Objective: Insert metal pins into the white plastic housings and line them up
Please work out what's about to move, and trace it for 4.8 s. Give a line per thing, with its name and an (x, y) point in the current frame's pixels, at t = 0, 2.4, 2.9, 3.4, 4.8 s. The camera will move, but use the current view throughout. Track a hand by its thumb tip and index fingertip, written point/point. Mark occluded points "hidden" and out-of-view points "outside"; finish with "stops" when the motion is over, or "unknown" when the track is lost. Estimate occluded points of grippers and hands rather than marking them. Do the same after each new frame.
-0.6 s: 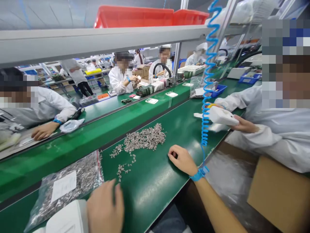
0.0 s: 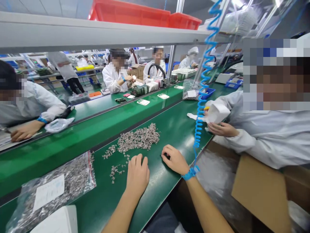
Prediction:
white plastic housing: (217, 113) (192, 141) (147, 129) (167, 163) (141, 155)
right hand: (164, 155)/(163, 157) (174, 146)/(174, 147) (162, 142)/(162, 144) (161, 148)/(161, 150) (159, 154)/(156, 152)

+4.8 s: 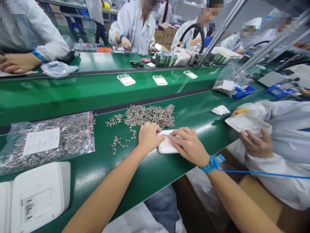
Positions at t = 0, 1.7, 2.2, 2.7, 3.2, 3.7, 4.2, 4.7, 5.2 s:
white plastic housing: (169, 142) (44, 215) stops
white plastic housing: (248, 124) (248, 124) (248, 124) (248, 124) (248, 124) (248, 124) (211, 134) (180, 146) (178, 148)
right hand: (172, 140)/(168, 138) (135, 130)/(136, 132) (146, 123)/(140, 125) (165, 121)/(161, 122) (190, 128)/(187, 131) (191, 126)/(189, 127) (203, 139)/(200, 138) (183, 136)/(181, 139) (171, 137)/(171, 139)

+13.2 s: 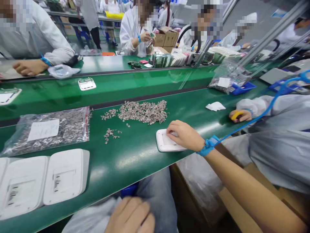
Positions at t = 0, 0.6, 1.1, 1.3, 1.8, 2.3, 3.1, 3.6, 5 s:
white plastic housing: (66, 175) (66, 175) (66, 175) (66, 175) (66, 175) (66, 175) (52, 179) (33, 183) (33, 183)
white plastic housing: (170, 140) (174, 139) (174, 139) (174, 139) (171, 140) (169, 144) (125, 159) (90, 171) (90, 171)
right hand: (169, 133)/(169, 135) (169, 131)/(168, 133) (169, 132)/(169, 132) (168, 135)/(170, 132) (173, 140)/(167, 140) (178, 140)/(173, 138) (128, 124)/(127, 127) (139, 110)/(137, 112) (165, 109)/(163, 109)

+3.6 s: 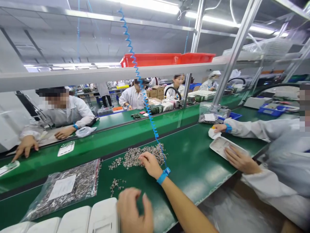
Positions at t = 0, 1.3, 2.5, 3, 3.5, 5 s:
white plastic housing: (74, 221) (74, 221) (74, 221) outside outside hidden
white plastic housing: (104, 217) (104, 217) (104, 217) outside outside hidden
left hand: (148, 186)/(146, 181) (160, 155)/(160, 154) (141, 203)/(136, 197) outside (73, 221)/(58, 225) (170, 172)/(170, 162)
right hand: (141, 157)/(139, 159) (162, 153)/(161, 153) unknown

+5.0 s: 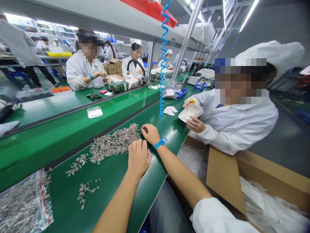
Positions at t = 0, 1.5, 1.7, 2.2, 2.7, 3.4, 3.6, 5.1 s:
white plastic housing: (190, 114) (190, 114) (177, 136) (136, 179) (122, 195) (125, 191) (122, 195) outside
left hand: (147, 151)/(146, 141) (120, 174)/(124, 171) (128, 175)/(132, 175) (133, 174)/(131, 171) (126, 171)/(127, 167) (127, 172)/(126, 175) (128, 173)/(126, 174) outside
right hand: (142, 129)/(141, 130) (144, 134)/(144, 134) (165, 133)/(165, 132) (143, 161)/(144, 161) (132, 172)/(133, 173) (131, 170)/(131, 170) (133, 178)/(132, 178) (101, 187)/(102, 187)

